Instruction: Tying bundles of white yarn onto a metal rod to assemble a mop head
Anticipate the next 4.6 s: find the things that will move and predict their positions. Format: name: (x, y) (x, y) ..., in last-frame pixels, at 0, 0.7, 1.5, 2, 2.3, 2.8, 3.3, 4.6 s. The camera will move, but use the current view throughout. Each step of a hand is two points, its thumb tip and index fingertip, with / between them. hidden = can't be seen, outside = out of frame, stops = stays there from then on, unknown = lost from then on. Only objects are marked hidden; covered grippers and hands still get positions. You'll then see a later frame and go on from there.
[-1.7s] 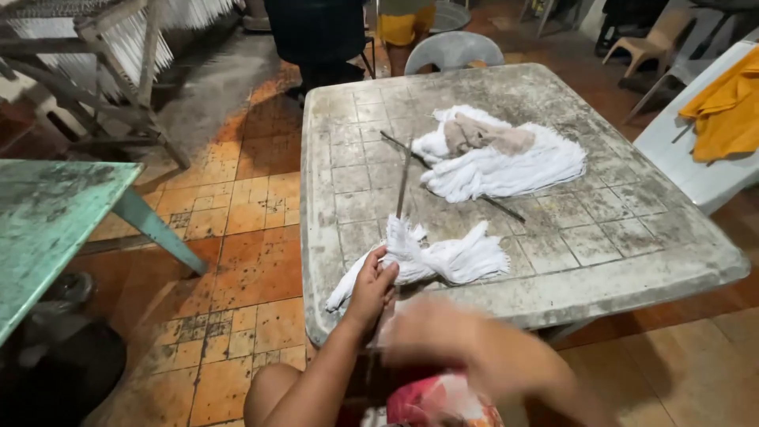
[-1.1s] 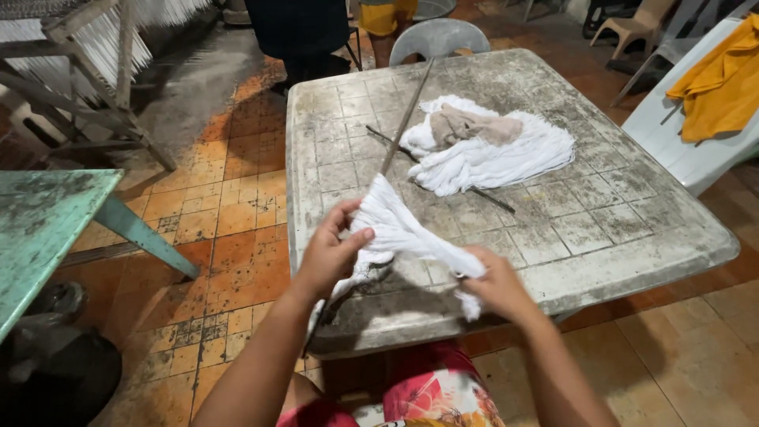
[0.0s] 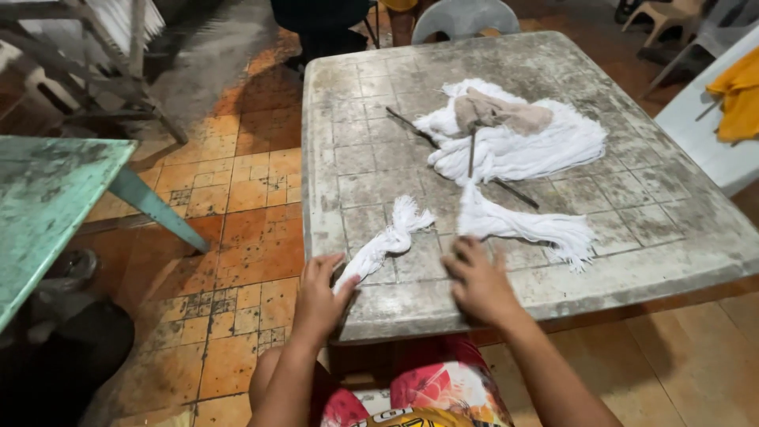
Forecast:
small bundle of white yarn: (382, 244) (360, 284) (376, 255) (381, 251) (384, 248) (377, 216) (372, 220) (372, 220)
left hand: (354, 275)/(341, 256) (384, 290)/(358, 251) (298, 273)/(307, 264) (386, 280)/(380, 273) (383, 275)/(379, 271) (345, 237)/(343, 231) (297, 245)/(298, 249) (281, 224)/(292, 228)
right hand: (451, 284)/(439, 260) (364, 286)/(352, 266) (434, 225)/(424, 227) (434, 226)/(449, 215) (432, 239)/(419, 212) (431, 220)/(424, 201) (397, 211)/(403, 185) (407, 199)/(414, 183)

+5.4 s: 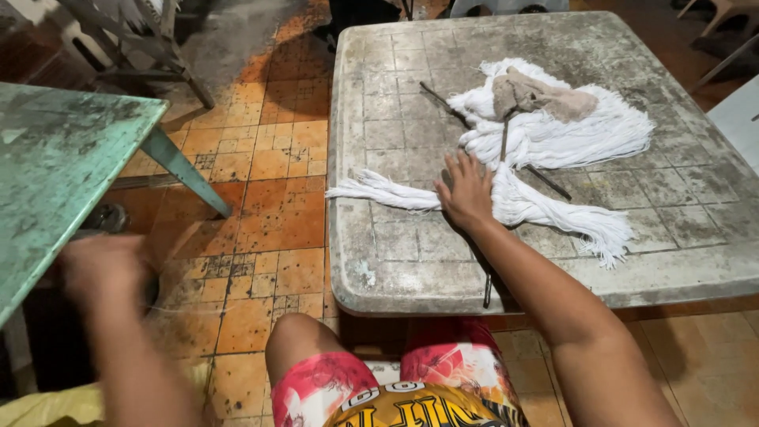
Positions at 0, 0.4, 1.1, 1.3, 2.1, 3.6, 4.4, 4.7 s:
thin white yarn strands: (178, 311) (390, 218) (429, 223) (413, 234) (417, 235) (417, 226) (414, 254) (422, 239)
left hand: (140, 236)/(131, 231) (392, 208)/(389, 208) (371, 229)/(369, 226) (347, 230)/(350, 225) (363, 238)/(358, 237) (358, 226)/(354, 205) (440, 263)/(440, 252) (420, 237)/(419, 231)
right hand: (434, 179)/(446, 155) (391, 230)/(390, 185) (484, 214)/(484, 217) (487, 216)/(487, 218) (481, 217)/(482, 217) (477, 232)/(478, 230) (427, 250)/(420, 252) (425, 242)/(425, 241)

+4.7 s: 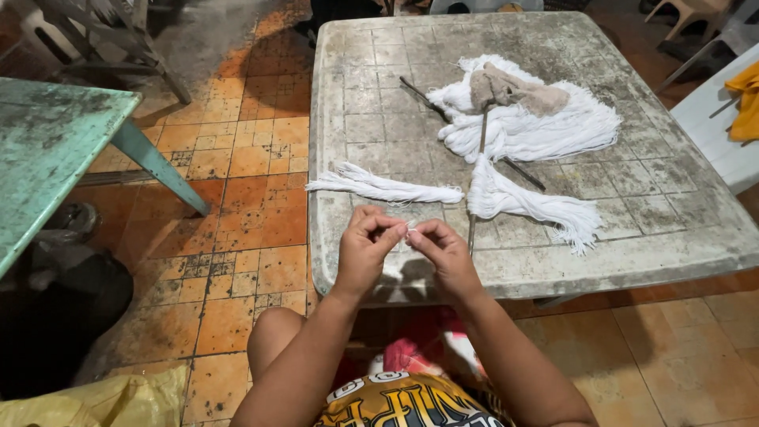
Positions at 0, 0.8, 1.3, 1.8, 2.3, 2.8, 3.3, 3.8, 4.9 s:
thin white yarn strands: (408, 232) (411, 236) (412, 256) (469, 231) (521, 227) (521, 227) (521, 227) (521, 227) (501, 230)
left hand: (406, 230)/(405, 224) (409, 235)/(407, 233) (420, 237)/(418, 230) (410, 242)/(406, 237) (405, 207)/(398, 204) (246, 221)/(244, 222) (375, 214)/(375, 212) (393, 185)/(394, 189) (291, 198)/(292, 208)
right hand: (411, 235)/(411, 234) (419, 236)/(422, 233) (425, 261)/(422, 260) (572, 182)/(546, 163) (413, 230)/(435, 188) (411, 226)/(436, 191) (410, 227)/(436, 192) (409, 227)/(439, 191) (413, 207)/(418, 188)

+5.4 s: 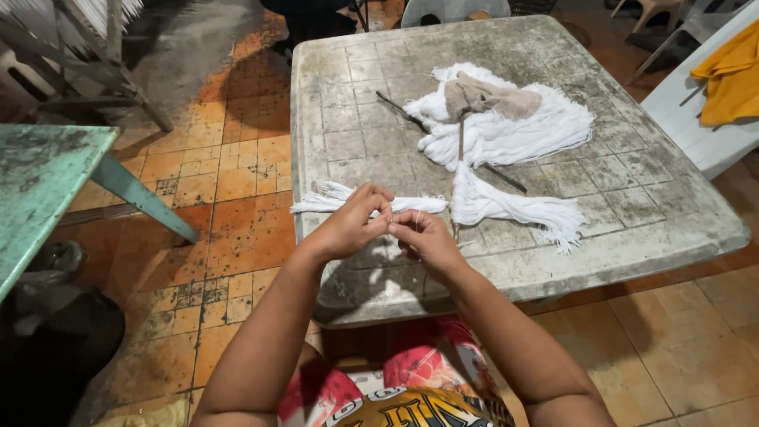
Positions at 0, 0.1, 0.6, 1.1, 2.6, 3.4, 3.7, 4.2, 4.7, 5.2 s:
thin white yarn strands: (390, 223) (392, 226) (398, 224) (394, 244) (415, 254) (467, 234) (402, 248) (400, 263) (401, 290) (403, 258)
left hand: (392, 226)/(385, 224) (391, 229)/(385, 227) (371, 226)/(370, 220) (322, 237)/(325, 232) (349, 268)/(343, 267) (349, 259)/(346, 243) (389, 242)/(406, 241) (399, 265)/(397, 266) (410, 292)/(413, 291) (393, 260)/(392, 258)
right hand: (391, 229)/(391, 225) (391, 230)/(393, 229) (422, 230)/(419, 230) (461, 234)/(464, 231) (479, 225)/(479, 208) (496, 214)/(523, 186) (413, 257)/(411, 234) (402, 265)/(418, 231) (392, 279)/(391, 268) (411, 263)/(412, 254)

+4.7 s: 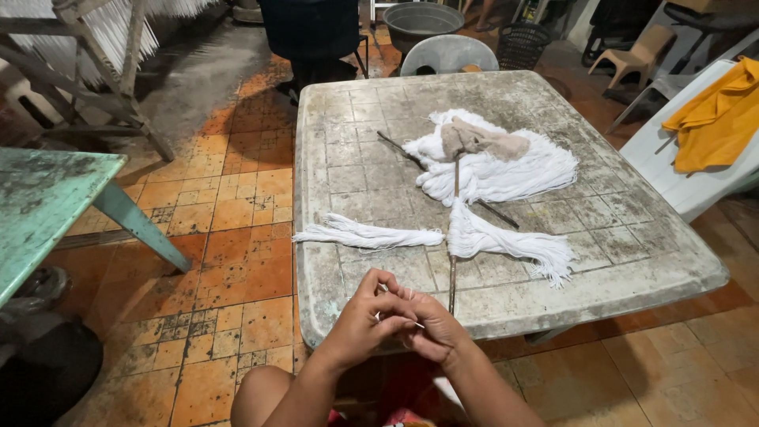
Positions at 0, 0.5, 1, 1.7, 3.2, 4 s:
thin white yarn strands: (401, 318) (405, 285) (403, 293) (407, 302) (368, 254) (372, 260)
left hand: (410, 319)/(413, 318) (395, 286)/(395, 285) (403, 289)/(403, 290) (411, 288)/(408, 287) (291, 284)/(287, 282) (370, 251)/(370, 241)
right hand: (391, 307)/(391, 296) (411, 291)/(413, 281) (410, 287)/(413, 281) (393, 347)/(378, 327) (386, 276)/(410, 233) (379, 266)/(367, 253)

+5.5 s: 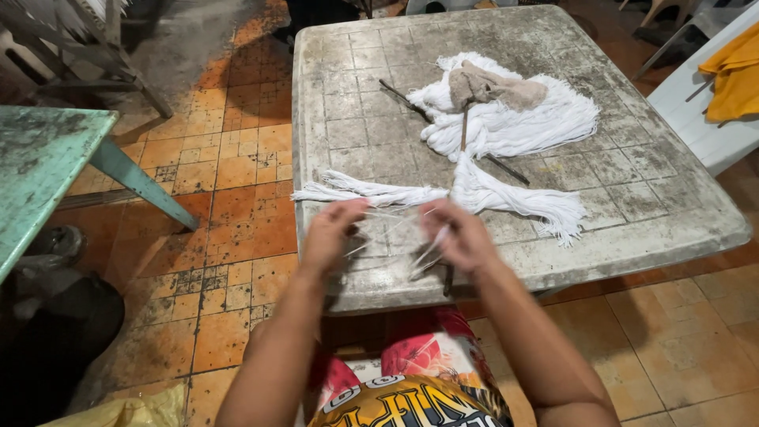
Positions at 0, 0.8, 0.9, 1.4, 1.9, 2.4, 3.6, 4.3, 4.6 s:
thin white yarn strands: (397, 231) (432, 251) (435, 254) (425, 225) (408, 234) (410, 237) (408, 242) (446, 228) (418, 250)
left hand: (361, 212)/(365, 206) (413, 170)/(412, 166) (424, 188)/(426, 184) (373, 230)/(372, 241) (322, 241)/(318, 248) (339, 244)/(335, 242) (333, 243)/(328, 245) (345, 242)/(342, 220) (401, 244)/(408, 233)
right hand: (436, 205)/(429, 203) (430, 266)/(427, 269) (419, 267)/(418, 270) (459, 215)/(458, 214) (475, 219)/(473, 219) (477, 218)/(476, 219) (458, 226)/(456, 226) (450, 229)/(448, 227) (399, 246)/(398, 247)

